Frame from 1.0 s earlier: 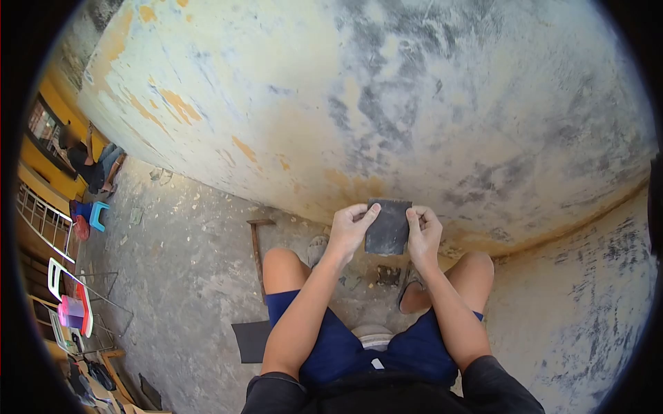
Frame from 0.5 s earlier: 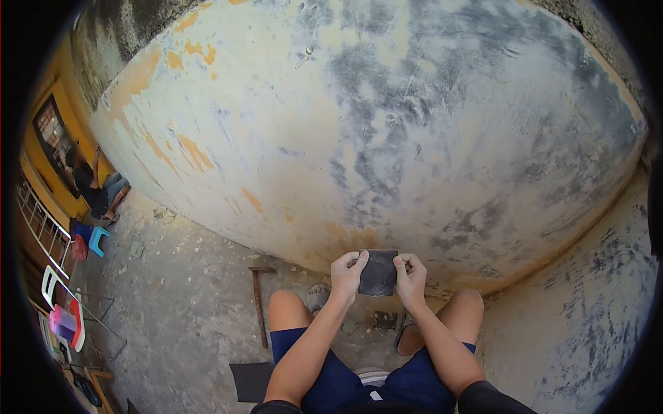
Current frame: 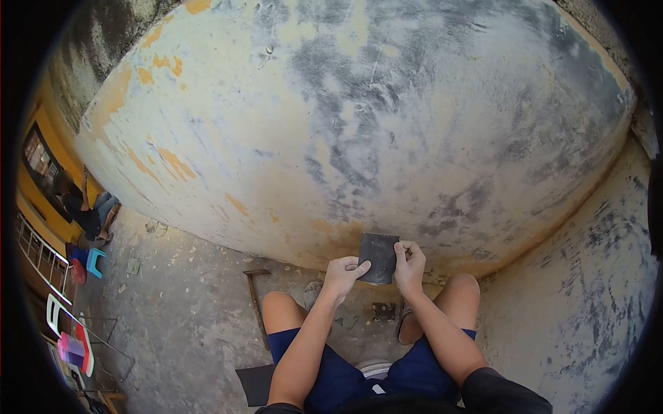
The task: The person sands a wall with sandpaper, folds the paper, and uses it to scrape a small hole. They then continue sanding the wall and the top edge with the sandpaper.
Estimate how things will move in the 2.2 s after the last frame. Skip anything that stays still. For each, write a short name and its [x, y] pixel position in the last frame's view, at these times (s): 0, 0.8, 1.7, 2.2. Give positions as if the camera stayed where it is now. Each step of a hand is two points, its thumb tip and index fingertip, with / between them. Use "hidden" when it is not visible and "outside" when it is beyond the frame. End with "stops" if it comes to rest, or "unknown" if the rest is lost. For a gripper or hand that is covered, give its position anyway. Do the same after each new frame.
small dark gray sandpaper piece: [378, 259] [384, 255] [369, 266] [368, 267]
left hand: [370, 263]/[369, 264] [370, 265]/[367, 267] [358, 246]/[362, 252] [353, 244]/[358, 249]
right hand: [398, 243]/[397, 247] [404, 240]/[402, 244] [386, 250]/[385, 253] [385, 251]/[384, 255]

